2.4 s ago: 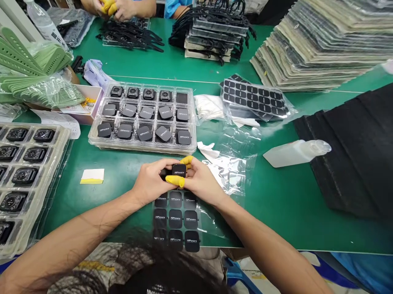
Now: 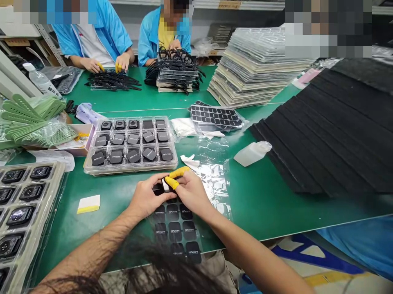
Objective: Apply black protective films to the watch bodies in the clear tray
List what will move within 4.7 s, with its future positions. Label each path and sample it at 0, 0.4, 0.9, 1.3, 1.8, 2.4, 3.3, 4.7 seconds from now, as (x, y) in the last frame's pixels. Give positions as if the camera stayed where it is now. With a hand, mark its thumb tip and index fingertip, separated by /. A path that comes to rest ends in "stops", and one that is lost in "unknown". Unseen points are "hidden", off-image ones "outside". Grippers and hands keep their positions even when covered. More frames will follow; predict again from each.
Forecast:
black square watch body: (167, 184) (166, 182) (165, 181) (166, 182) (166, 184) (166, 181) (164, 183) (161, 177)
small white wiping cloth: (190, 162) (190, 162) (190, 162) (191, 159) (169, 182) (175, 174) (192, 166) (192, 166)
left hand: (173, 194)/(170, 177) (172, 191)/(169, 175) (172, 190)/(167, 175) (171, 190)/(168, 175) (169, 192)/(168, 177) (171, 189)/(166, 176) (169, 187)/(164, 174) (169, 185)/(162, 169)
right hand: (167, 180)/(168, 179) (204, 174)/(205, 173) (208, 163)/(210, 154) (181, 159)/(180, 159) (167, 177)/(165, 178) (174, 168)/(168, 169) (181, 174)/(184, 166) (197, 174)/(201, 174)

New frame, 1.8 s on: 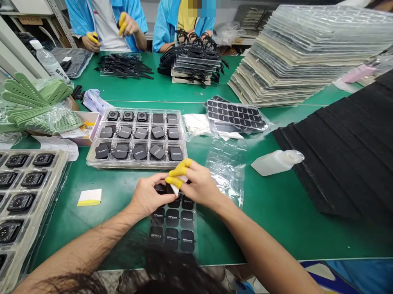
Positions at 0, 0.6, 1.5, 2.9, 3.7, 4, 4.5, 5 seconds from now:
black square watch body: (173, 185) (173, 182) (170, 184) (168, 178) (173, 185) stops
small white wiping cloth: (177, 185) (183, 176) (206, 170) stops
black protective film with logo: hidden hidden hidden (223, 183) (174, 185) stops
left hand: (176, 196)/(175, 178) (177, 192)/(173, 177) (175, 190)/(171, 175) (176, 188)/(169, 169) (176, 194)/(178, 176) (176, 194)/(178, 176) (176, 193)/(177, 176) (179, 197)/(180, 179)
right hand: (175, 180)/(172, 180) (183, 170)/(177, 171) (192, 178)/(195, 170) (213, 183)/(217, 183) (173, 186)/(180, 179) (174, 185)/(179, 178) (176, 180)/(182, 176) (171, 187)/(178, 184)

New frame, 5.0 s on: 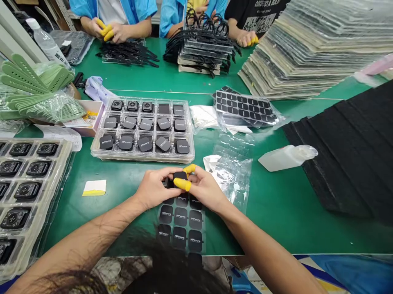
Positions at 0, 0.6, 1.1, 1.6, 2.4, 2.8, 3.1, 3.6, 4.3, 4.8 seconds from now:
black square watch body: (179, 178) (171, 111) (166, 109) (163, 107) stops
black square watch body: (147, 107) (147, 107) (146, 107) (178, 171) (178, 173) (177, 174) (176, 173) (176, 175) (181, 179) (184, 182)
small white wiping cloth: (212, 163) (212, 163) (212, 163) (212, 163) (212, 163) (210, 162) (179, 173) (180, 172) (214, 160) (214, 160)
clear sheet of black films: (181, 223) (181, 223) (181, 223) (181, 223) (181, 223) (181, 223) (181, 223) (181, 223) (181, 223) (199, 218)
black protective film with logo: (180, 176) (171, 110) (166, 108) (163, 107) stops
left hand: (183, 189)/(184, 172) (172, 181)/(181, 165) (172, 181)/(180, 166) (184, 183)/(178, 163) (182, 183)/(179, 167) (182, 185)/(178, 169) (181, 184)/(177, 168) (180, 184)/(178, 168) (184, 187)/(180, 171) (184, 187)/(188, 176)
right hand: (175, 179)/(182, 176) (172, 111)/(175, 107) (145, 111)/(148, 105) (192, 182)/(183, 184) (222, 176)/(227, 175) (209, 157)/(205, 157) (181, 173)/(175, 174) (183, 169)/(181, 170) (188, 173)/(183, 165) (188, 172)/(186, 167)

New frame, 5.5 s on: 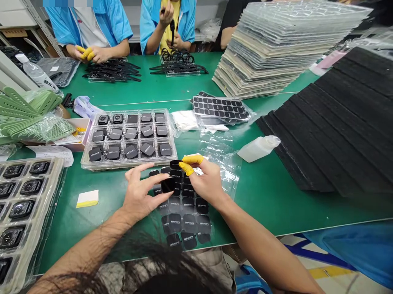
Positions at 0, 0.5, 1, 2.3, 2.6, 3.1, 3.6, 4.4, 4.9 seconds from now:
black square watch body: (168, 185) (174, 195) (169, 182) (169, 182) (170, 181) (171, 183) (169, 151) hidden hidden
black protective film with logo: hidden hidden (185, 169) (168, 181) (169, 181) (171, 181) (169, 151) hidden hidden
left hand: (168, 187)/(167, 176) (178, 208)/(175, 186) (172, 192)/(169, 175) (170, 190)/(169, 173) (170, 190)/(169, 173) (171, 192)/(171, 175) (168, 188)/(172, 176) (165, 189)/(172, 176) (164, 187)/(170, 176)
right hand: (182, 164)/(181, 163) (181, 173)/(175, 173) (183, 167)/(188, 166) (167, 181)/(174, 176) (169, 178)/(175, 174) (165, 180)/(171, 180) (160, 144)/(165, 143) (124, 124)/(126, 118) (117, 114)/(116, 114)

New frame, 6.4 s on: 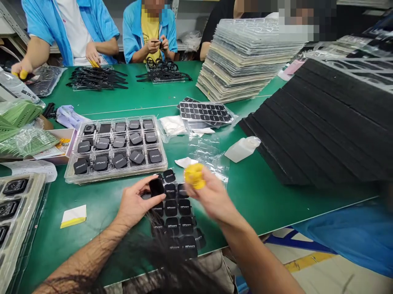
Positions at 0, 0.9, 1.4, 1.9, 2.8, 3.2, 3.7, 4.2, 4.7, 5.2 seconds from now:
small white wiping cloth: (185, 163) (155, 193) (156, 181) (174, 168) (163, 188) (159, 190) (168, 182) (170, 172) (162, 191) (188, 165)
right hand: (184, 176)/(183, 180) (161, 188)/(155, 193) (158, 184)/(160, 186) (176, 163)/(178, 170) (165, 190)/(164, 193) (159, 190)/(154, 192) (157, 185)/(155, 186) (162, 175)/(161, 176) (161, 179)/(161, 180) (182, 185)/(181, 176)

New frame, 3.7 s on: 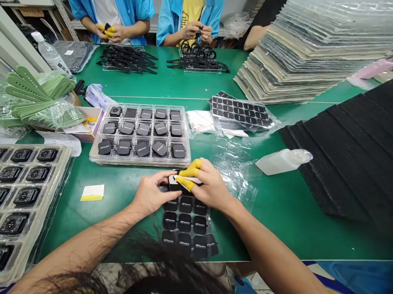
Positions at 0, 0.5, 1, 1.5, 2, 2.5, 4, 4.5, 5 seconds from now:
black square watch body: (174, 182) (174, 180) (171, 184) (173, 182) (173, 180) (168, 176) (175, 183) stops
small white wiping cloth: (188, 180) (192, 170) (181, 187) (213, 167) stops
clear sheet of black films: (185, 218) (185, 218) (185, 218) (185, 214) (183, 217) (176, 222) stops
black protective film with logo: hidden hidden hidden (201, 183) (198, 180) (198, 184) (175, 183) stops
left hand: (178, 193)/(178, 175) (178, 192)/(177, 174) (178, 192)/(176, 173) (177, 188)/(175, 173) (175, 187)/(174, 172) (177, 186)/(171, 167) (176, 192)/(178, 173) stops
right hand: (177, 181)/(173, 181) (183, 171)/(182, 172) (181, 175)/(182, 176) (201, 186)/(201, 176) (203, 180)/(200, 176) (206, 186)/(213, 186) (174, 180)/(180, 176) (168, 184)/(178, 182) (171, 185)/(175, 181)

